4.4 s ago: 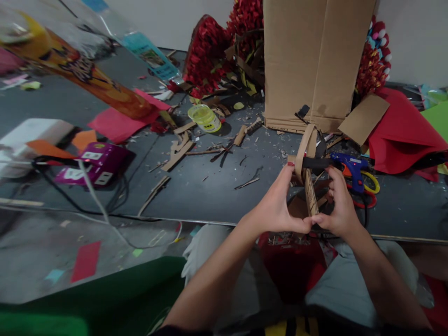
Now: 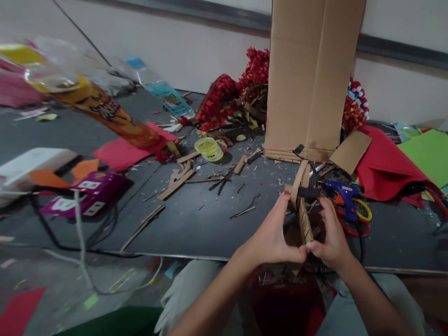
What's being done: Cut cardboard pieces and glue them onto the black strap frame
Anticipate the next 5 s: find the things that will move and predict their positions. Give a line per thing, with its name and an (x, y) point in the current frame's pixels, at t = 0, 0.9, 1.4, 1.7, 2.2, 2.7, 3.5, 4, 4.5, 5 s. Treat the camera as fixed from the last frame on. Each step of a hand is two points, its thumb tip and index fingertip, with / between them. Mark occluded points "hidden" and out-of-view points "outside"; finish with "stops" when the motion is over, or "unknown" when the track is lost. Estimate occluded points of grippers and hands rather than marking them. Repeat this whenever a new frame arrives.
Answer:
left hand: (305, 247)/(304, 201) (306, 247)/(305, 200) (305, 248)/(303, 197) (305, 248)/(301, 198) (306, 249)/(301, 197) (306, 248)/(299, 193) (312, 252)/(301, 195) (304, 252)/(295, 189) (300, 252)/(298, 192) (303, 252)/(299, 189)
right hand: (301, 249)/(316, 196) (304, 249)/(316, 197) (305, 250)/(316, 198) (308, 249)/(315, 198) (304, 251)/(315, 197) (304, 247)/(315, 197) (325, 225)/(316, 198) unknown

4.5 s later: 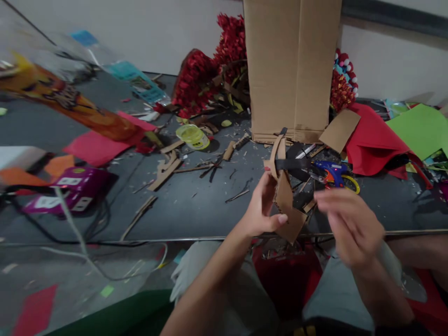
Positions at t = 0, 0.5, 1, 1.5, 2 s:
left hand: (288, 221)/(286, 171) (292, 222)/(287, 168) (296, 217)/(288, 170) (296, 215)/(289, 173) (295, 213)/(287, 172)
right hand: (325, 204)/(311, 199) (301, 188)/(302, 176) (289, 224)/(302, 174) (290, 216)/(303, 174) (290, 217)/(302, 173)

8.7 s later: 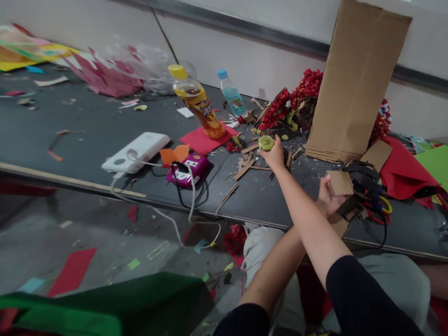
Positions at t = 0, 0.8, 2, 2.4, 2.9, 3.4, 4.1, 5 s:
black strap frame with cardboard pieces: (352, 189) (356, 201) (358, 200) (357, 199) (357, 198) stops
small yellow plastic jar: (266, 144) (278, 195) (291, 207) (289, 207) (289, 207) (296, 205) stops
left hand: (329, 173)/(345, 173) (346, 191)/(352, 187) (356, 203)/(353, 194) (354, 202)/(354, 193) (356, 203)/(355, 193) (354, 204)/(354, 191) stops
right hand: (258, 152)/(273, 135) (265, 212)/(272, 184) (296, 231)/(294, 195) (293, 231)/(293, 195) (292, 232)/(292, 196) (308, 200)/(284, 208) (306, 202)/(281, 203) (305, 201)/(281, 204)

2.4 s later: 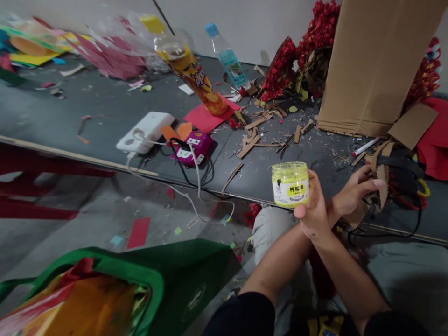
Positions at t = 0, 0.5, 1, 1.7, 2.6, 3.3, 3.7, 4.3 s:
small yellow plastic jar: (290, 184) (290, 184) (300, 182) (296, 183) (296, 182) (295, 182) (295, 182) (287, 180)
right hand: (297, 215)/(301, 171) (296, 216)/(299, 172) (319, 177)/(288, 186) (316, 179)/(285, 180) (315, 178)/(285, 182) (315, 176)/(284, 181) (315, 176)/(285, 189) (290, 190)/(288, 174)

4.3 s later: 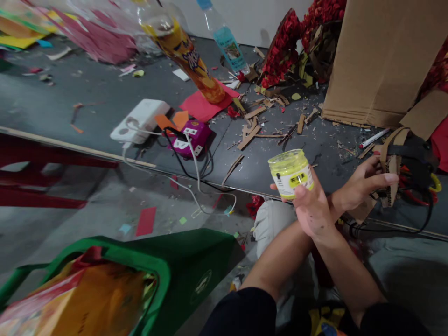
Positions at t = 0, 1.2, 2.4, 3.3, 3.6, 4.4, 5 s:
black strap frame with cardboard pieces: (399, 165) (397, 163) (399, 163) (401, 165) (400, 167) (377, 177) (383, 170)
small yellow plastic jar: (291, 175) (284, 178) (284, 177) (297, 189) (292, 180) (266, 136) (266, 136)
left hand: (401, 176)/(399, 162) (399, 175)/(395, 160) (398, 174)/(397, 158) (402, 178)/(397, 159) (401, 174)/(396, 161) (344, 144)/(369, 144) (358, 158)/(365, 152)
right hand: (295, 185)/(292, 167) (274, 201)/(289, 161) (275, 202)/(290, 162) (274, 209)/(306, 173) (270, 195)/(297, 161) (263, 178)/(258, 147) (392, 192)/(388, 184)

